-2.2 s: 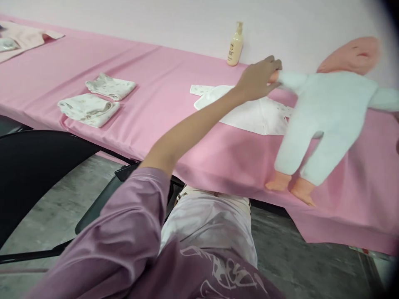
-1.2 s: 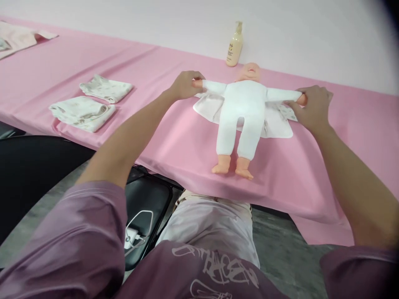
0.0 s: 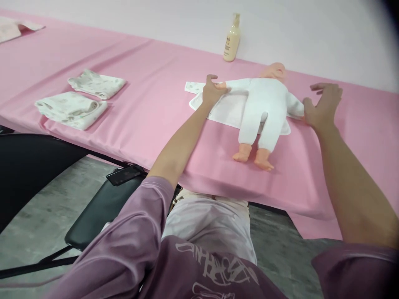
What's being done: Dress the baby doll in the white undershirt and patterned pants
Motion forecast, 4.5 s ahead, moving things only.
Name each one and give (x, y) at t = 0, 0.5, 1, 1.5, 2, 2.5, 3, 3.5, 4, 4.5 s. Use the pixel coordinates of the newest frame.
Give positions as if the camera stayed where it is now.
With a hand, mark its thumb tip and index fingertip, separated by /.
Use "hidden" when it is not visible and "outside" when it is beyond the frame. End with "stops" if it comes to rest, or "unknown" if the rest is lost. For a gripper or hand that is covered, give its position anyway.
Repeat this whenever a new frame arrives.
left hand: (226, 91)/(219, 79) (225, 96)/(222, 84) (226, 97)/(220, 83) (223, 93)/(221, 91) (218, 92)/(219, 89) (216, 90)/(217, 88) (215, 87)/(216, 87) (215, 84)/(215, 85) stops
right hand: (305, 103)/(305, 88) (231, 95)/(233, 80) (234, 84)/(237, 70) (235, 88)/(233, 71) (227, 94)/(226, 83) (222, 90)/(228, 83) stops

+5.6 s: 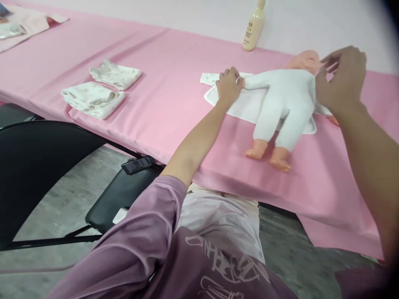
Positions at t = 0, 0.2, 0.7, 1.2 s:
baby doll with white cloth body: (287, 98) (288, 97) (287, 96) (283, 88)
white baby undershirt: (248, 105) (247, 105) (245, 104) (240, 101)
right hand: (322, 76)/(318, 61) (310, 100)/(311, 85) (306, 92)/(308, 85) (312, 85)/(320, 67)

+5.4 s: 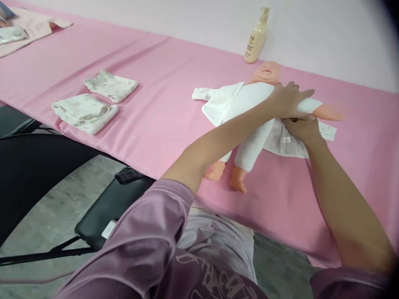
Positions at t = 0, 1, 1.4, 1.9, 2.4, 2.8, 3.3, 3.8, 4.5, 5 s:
baby doll with white cloth body: (254, 108) (242, 102) (244, 102) (246, 103) (254, 108) stops
white baby undershirt: (279, 137) (274, 134) (272, 133) (273, 130) (273, 122) (270, 122) (270, 123) (279, 122) stops
left hand: (309, 118)/(312, 95) (274, 114)/(288, 100) (286, 119)/(288, 104) (282, 109)/(296, 91) (275, 91)/(278, 94) (236, 82)/(226, 85) (225, 91)/(215, 90) (218, 89)/(207, 90) (199, 85)/(189, 91) (217, 112)/(208, 108)

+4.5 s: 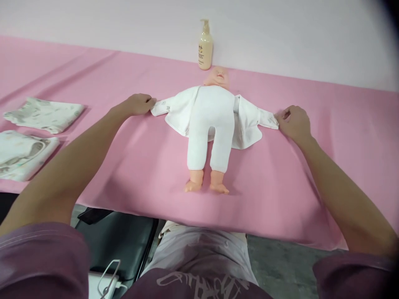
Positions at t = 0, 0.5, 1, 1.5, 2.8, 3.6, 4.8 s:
left hand: (158, 100)/(150, 106) (181, 124)/(172, 121) (179, 129)/(176, 124) (187, 142)/(187, 140) (204, 86)/(195, 93) (207, 76)/(209, 77) (243, 96)/(239, 95)
right hand: (276, 115)/(280, 118) (252, 133)/(261, 136) (266, 139)/(276, 133) (235, 151)/(233, 149) (232, 91)/(241, 97) (246, 99)/(246, 103) (259, 143)/(255, 131)

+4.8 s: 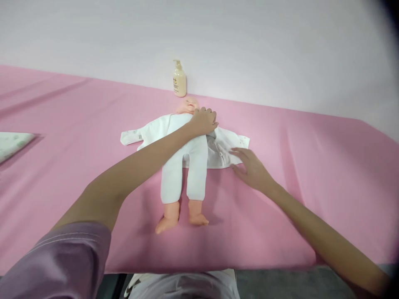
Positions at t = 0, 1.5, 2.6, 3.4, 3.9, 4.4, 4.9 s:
white baby undershirt: (218, 148) (218, 148) (215, 144) (159, 146) (159, 144) (157, 144) (217, 150)
left hand: (215, 122)/(213, 120) (181, 137)/(185, 131) (144, 149)/(138, 149) (132, 151)/(124, 148) unknown
right hand: (233, 165)/(229, 153) (240, 165)/(237, 157) (211, 156)/(211, 156) (155, 123)/(163, 123) (154, 119)/(161, 120) (159, 113)/(159, 116) (239, 119)/(238, 121)

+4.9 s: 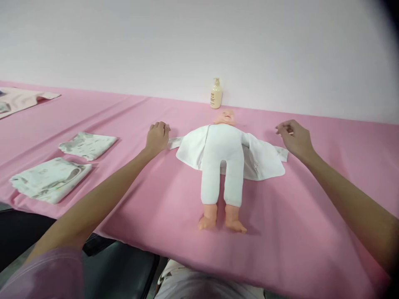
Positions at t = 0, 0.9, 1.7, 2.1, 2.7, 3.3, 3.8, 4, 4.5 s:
white baby undershirt: (251, 158) (247, 158) (250, 157) (250, 156) (245, 140) (252, 153) (251, 156) (254, 159) (255, 152)
left hand: (167, 127)/(170, 132) (263, 144)/(255, 140) (263, 136)/(257, 135) (264, 136)/(257, 136) (247, 119)/(237, 121) (259, 130)/(258, 129) (261, 131)/(259, 130) (256, 150)/(250, 149) (253, 176)/(248, 172)
right hand: (277, 128)/(276, 130) (283, 147)/(286, 149) (281, 153)/(289, 151) (270, 164)/(286, 169) (235, 168)/(243, 166) (266, 171)/(266, 164) (267, 174)/(266, 167) (260, 182)/(255, 176) (260, 187)/(252, 181)

